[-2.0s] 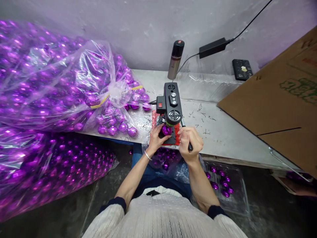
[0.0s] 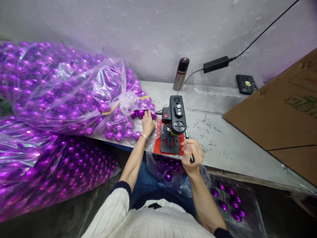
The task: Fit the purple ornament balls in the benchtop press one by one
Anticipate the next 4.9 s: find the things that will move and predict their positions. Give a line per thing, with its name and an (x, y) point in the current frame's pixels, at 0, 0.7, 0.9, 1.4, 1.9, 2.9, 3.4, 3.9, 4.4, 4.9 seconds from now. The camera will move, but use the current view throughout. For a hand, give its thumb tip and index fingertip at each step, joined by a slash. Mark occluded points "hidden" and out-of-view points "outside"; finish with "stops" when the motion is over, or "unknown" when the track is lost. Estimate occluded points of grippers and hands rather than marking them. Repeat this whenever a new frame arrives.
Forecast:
black press lever handle: (191, 157) (191, 157) (191, 157) (198, 152) (195, 154) (196, 154) (195, 155) (190, 159) stops
purple ornament ball: (153, 116) (155, 126) (155, 126) (160, 134) (161, 134) (171, 140) stops
left hand: (154, 120)/(152, 111) (159, 131)/(160, 126) (158, 125)/(154, 120) (159, 132)/(160, 131) (162, 134)/(160, 130) (174, 145)/(170, 134) stops
right hand: (187, 145)/(181, 152) (187, 146)/(181, 151) (187, 146)/(182, 153) (191, 138)/(184, 147) (190, 141)/(184, 149) (189, 141)/(183, 148) (189, 143)/(182, 149) (185, 148)/(180, 152) (184, 153)/(179, 153) (187, 149)/(180, 153)

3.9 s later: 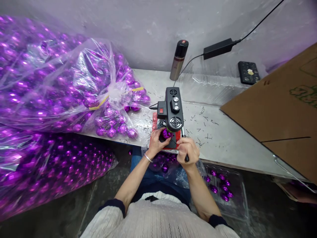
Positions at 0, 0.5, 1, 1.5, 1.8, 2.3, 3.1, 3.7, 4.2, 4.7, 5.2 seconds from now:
black press lever handle: (186, 156) (184, 156) (186, 156) (191, 154) (189, 154) (188, 155) (193, 153) stops
purple ornament ball: (166, 134) (166, 134) (166, 134) (170, 156) hidden hidden hidden hidden hidden hidden hidden
purple ornament ball: (135, 107) (135, 107) (135, 107) (135, 107) (135, 107) (144, 111) (160, 132) (164, 132) (163, 131) (165, 134) (166, 134)
left hand: (170, 138)/(165, 129) (170, 138)/(165, 130) (170, 139)/(165, 129) (174, 165)/(170, 149) (151, 126)/(149, 119) (147, 114)/(142, 108) (163, 133)/(160, 127) (166, 135)/(163, 128) (164, 134)/(163, 126) (168, 137)/(165, 127) (170, 138)/(166, 127)
right hand: (181, 146)/(176, 149) (180, 149)/(175, 149) (183, 146)/(176, 149) (185, 141)/(179, 148) stops

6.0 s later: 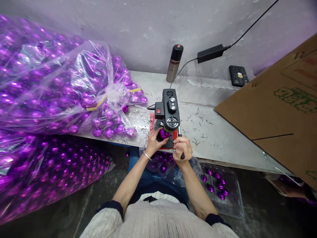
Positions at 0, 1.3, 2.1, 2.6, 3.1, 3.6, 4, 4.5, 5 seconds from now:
black press lever handle: (182, 154) (190, 150) (187, 151) (185, 153) (186, 151) (185, 151) (184, 152) (191, 147) (189, 149)
purple ornament ball: hidden hidden hidden hidden (145, 118) (145, 118) (145, 123) (139, 131) (155, 135)
clear bag of purple balls with yellow tie: (62, 79) (62, 79) (62, 79) (47, 79) (47, 79) (52, 81) stops
left hand: (167, 138)/(163, 129) (167, 137)/(162, 128) (140, 141)/(131, 131) (107, 118)/(99, 119) (113, 111)/(109, 108) (140, 125)/(142, 121) (151, 121)/(144, 120) (136, 126)/(138, 121) (158, 134)/(152, 129)
right hand: (178, 146)/(173, 148) (183, 137)/(177, 144) (181, 140)/(175, 147) (181, 140)/(176, 148) (182, 140)/(175, 147) (180, 140)/(175, 146) (180, 141)/(174, 147) (184, 132)/(179, 142) (183, 136)/(178, 144)

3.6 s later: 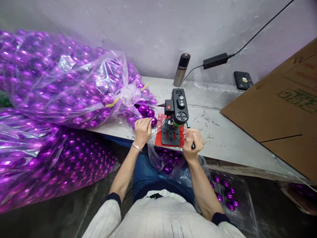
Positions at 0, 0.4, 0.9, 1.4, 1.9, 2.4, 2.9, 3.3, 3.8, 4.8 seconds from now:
black press lever handle: (193, 144) (192, 145) (199, 138) (197, 140) (197, 142) (194, 145) (190, 148) (189, 149) (185, 148) (194, 145)
purple ornament ball: (154, 122) (154, 121) (150, 124) (163, 131) (171, 132) (172, 132) (172, 133) (171, 132) (171, 132) hidden
purple ornament ball: (151, 113) (151, 113) (151, 113) (151, 113) (151, 113) (151, 113) (151, 113) (151, 113) (151, 113) (159, 116)
left hand: (150, 122)/(151, 119) (159, 120)/(152, 119) (146, 123)/(147, 119) (166, 131)/(160, 127) (174, 136)/(169, 127) (175, 137)/(170, 127) (175, 137)/(170, 128) (175, 137)/(170, 128) (174, 137)/(170, 127) (155, 113)/(152, 111)
right hand: (188, 134)/(183, 140) (188, 134)/(182, 141) (192, 125)/(187, 135) (191, 129)/(186, 137) (191, 130)/(185, 136) (189, 134)/(183, 140) (186, 141)/(180, 142) (186, 142)/(180, 143) (184, 142)/(179, 144) (189, 133)/(183, 140)

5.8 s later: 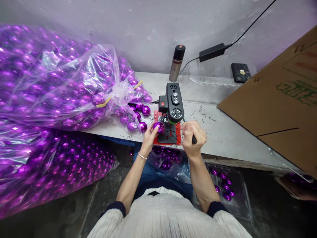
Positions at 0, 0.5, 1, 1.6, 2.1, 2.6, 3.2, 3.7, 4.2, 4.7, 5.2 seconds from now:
black press lever handle: (194, 139) (191, 140) (192, 142) (185, 147) (184, 147) (193, 141) (189, 144) (188, 144) (193, 141) (192, 142) (190, 143)
purple ornament ball: (158, 128) (163, 128) (168, 129) (168, 130) (167, 130) (167, 132) hidden hidden hidden hidden hidden
purple ornament ball: (146, 110) (146, 110) (146, 110) (146, 110) (146, 110) (146, 110) (147, 110) (148, 111) (159, 125) (167, 128) (168, 128)
left hand: (157, 125)/(156, 122) (166, 130)/(162, 124) (171, 135)/(166, 125) (171, 135)/(166, 125) (171, 135)/(166, 125) (170, 138)/(165, 128) (152, 114)/(148, 107) (153, 113)/(147, 105) (161, 128)/(155, 121) (170, 135)/(164, 125) (171, 136)/(166, 125)
right hand: (186, 127)/(181, 135) (185, 129)/(180, 136) (185, 130)/(179, 137) (181, 138)/(176, 141) (181, 141)/(176, 142) (187, 129)/(181, 137) (184, 132)/(179, 140) (183, 133)/(178, 139) (186, 129)/(181, 137) (185, 131)/(179, 137) (185, 132)/(178, 137)

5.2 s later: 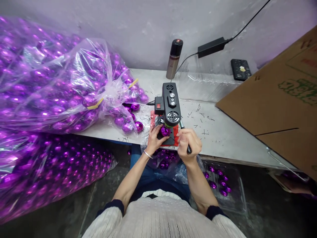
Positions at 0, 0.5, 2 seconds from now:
black press lever handle: (188, 148) (182, 151) (191, 145)
right hand: (182, 136)/(175, 142) (178, 141)/(173, 145) (184, 131)/(178, 139)

